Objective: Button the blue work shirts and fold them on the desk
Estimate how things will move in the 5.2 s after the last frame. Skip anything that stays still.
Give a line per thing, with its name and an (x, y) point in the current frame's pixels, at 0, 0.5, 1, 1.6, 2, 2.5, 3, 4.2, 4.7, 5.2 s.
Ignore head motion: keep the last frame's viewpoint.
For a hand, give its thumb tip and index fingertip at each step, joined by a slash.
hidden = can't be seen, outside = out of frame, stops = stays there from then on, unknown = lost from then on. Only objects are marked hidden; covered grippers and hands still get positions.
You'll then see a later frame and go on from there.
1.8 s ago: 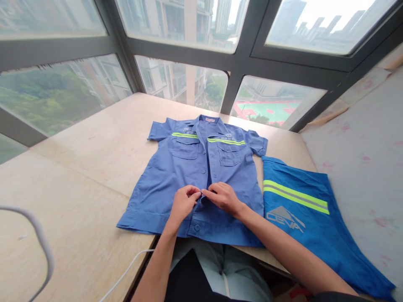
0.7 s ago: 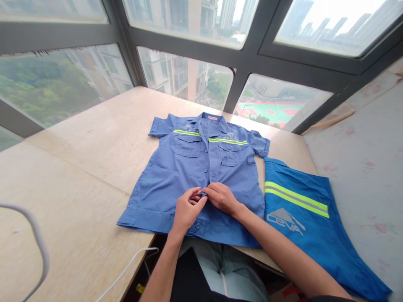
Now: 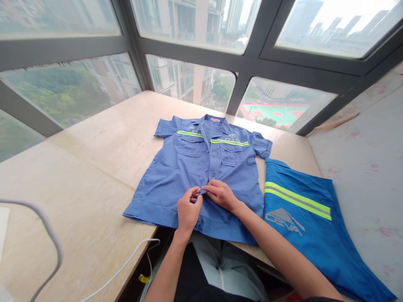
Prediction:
left hand: (201, 195)/(200, 188) (201, 193)/(200, 189) (200, 195)/(201, 190) (201, 197)/(202, 192) (200, 196)/(199, 188) (200, 196)/(198, 191) (200, 197)/(200, 192) (198, 197)/(201, 192) (201, 210)/(198, 192) (198, 194)/(191, 195)
right hand: (206, 190)/(201, 189) (205, 190)/(201, 190) (206, 191)/(202, 190) (208, 191)/(202, 191) (208, 191)/(203, 191) (209, 192)/(202, 191) (209, 191)/(203, 194) (204, 195)/(201, 193) (214, 198)/(214, 179) (216, 200)/(214, 184)

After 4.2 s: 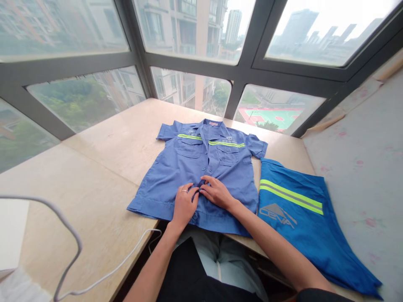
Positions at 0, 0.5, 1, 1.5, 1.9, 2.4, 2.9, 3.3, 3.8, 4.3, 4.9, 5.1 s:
left hand: (196, 193)/(199, 189) (199, 205)/(197, 189) (196, 190)/(190, 191) (201, 173)/(202, 172) (201, 168)/(202, 170) (200, 171)/(203, 173) (202, 168)/(203, 168) (202, 167)/(202, 168) (201, 167)/(202, 168) (202, 166)/(201, 166) (204, 167)/(202, 168) (205, 173)/(204, 166)
right hand: (201, 191)/(199, 190) (211, 195)/(212, 178) (213, 197)/(212, 182) (209, 170)/(204, 170) (206, 172)/(202, 169) (207, 172)/(204, 172) (208, 171)/(202, 169) (208, 170)/(204, 169) (208, 168)/(205, 168) (206, 168)/(204, 168) stops

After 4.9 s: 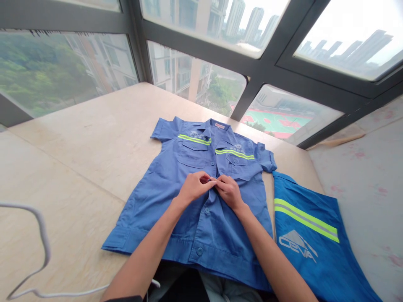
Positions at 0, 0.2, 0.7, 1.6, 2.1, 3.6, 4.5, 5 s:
left hand: (215, 182)/(212, 181) (215, 188)/(213, 179) (209, 187)/(212, 181) (208, 184)/(212, 182) (210, 180)/(210, 174) (205, 184)/(209, 184) (216, 217)/(209, 179) (204, 270)/(219, 245)
right hand: (214, 183)/(209, 179) (215, 183)/(209, 179) (216, 182)/(208, 181) (215, 181)/(210, 182) (216, 183)/(215, 180) (210, 184)/(208, 184) (225, 195)/(228, 178) (225, 186)/(228, 175)

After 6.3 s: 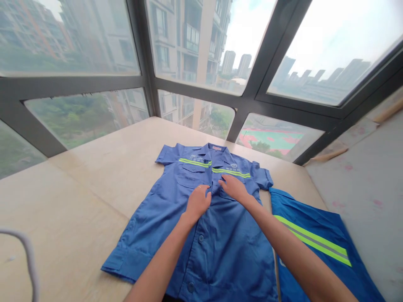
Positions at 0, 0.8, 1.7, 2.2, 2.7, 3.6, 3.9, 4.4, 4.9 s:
left hand: (209, 193)/(211, 188) (210, 182)/(213, 175) (209, 186)/(211, 186) (210, 183)/(212, 185) (210, 182)/(212, 184) (215, 188)/(213, 180) (211, 188)/(213, 184) stops
right hand: (220, 181)/(220, 179) (220, 161)/(218, 161) (218, 185)/(213, 187) (215, 184)/(211, 185) (216, 183)/(210, 182) (216, 183)/(212, 185) stops

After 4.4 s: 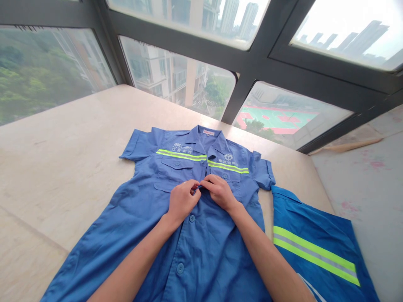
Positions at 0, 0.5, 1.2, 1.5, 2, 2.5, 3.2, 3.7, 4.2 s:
left hand: (197, 190)/(200, 186) (197, 190)/(201, 188) (196, 188)/(199, 188) (196, 188)/(199, 187) (197, 187)/(198, 183) (199, 185)/(199, 185) (196, 185)/(198, 184) (199, 190)/(203, 176) (203, 193)/(198, 175)
right hand: (208, 183)/(198, 185) (207, 184)/(199, 186) (207, 184)/(197, 185) (206, 184)/(198, 184) (206, 187)/(204, 190) (202, 188)/(203, 192) (205, 183)/(205, 185) (204, 184)/(204, 170) (211, 189)/(214, 172)

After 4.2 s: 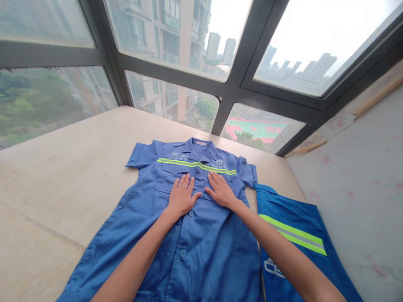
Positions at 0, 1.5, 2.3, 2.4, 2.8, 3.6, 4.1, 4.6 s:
left hand: (199, 193)/(194, 179) (197, 166)/(198, 168) (197, 166)/(197, 167) (197, 166)/(197, 167) (197, 165)/(197, 167) (198, 165)/(199, 167) (197, 170)/(199, 166) (196, 169)/(200, 166)
right hand: (205, 189)/(207, 175) (202, 167)/(197, 167) stops

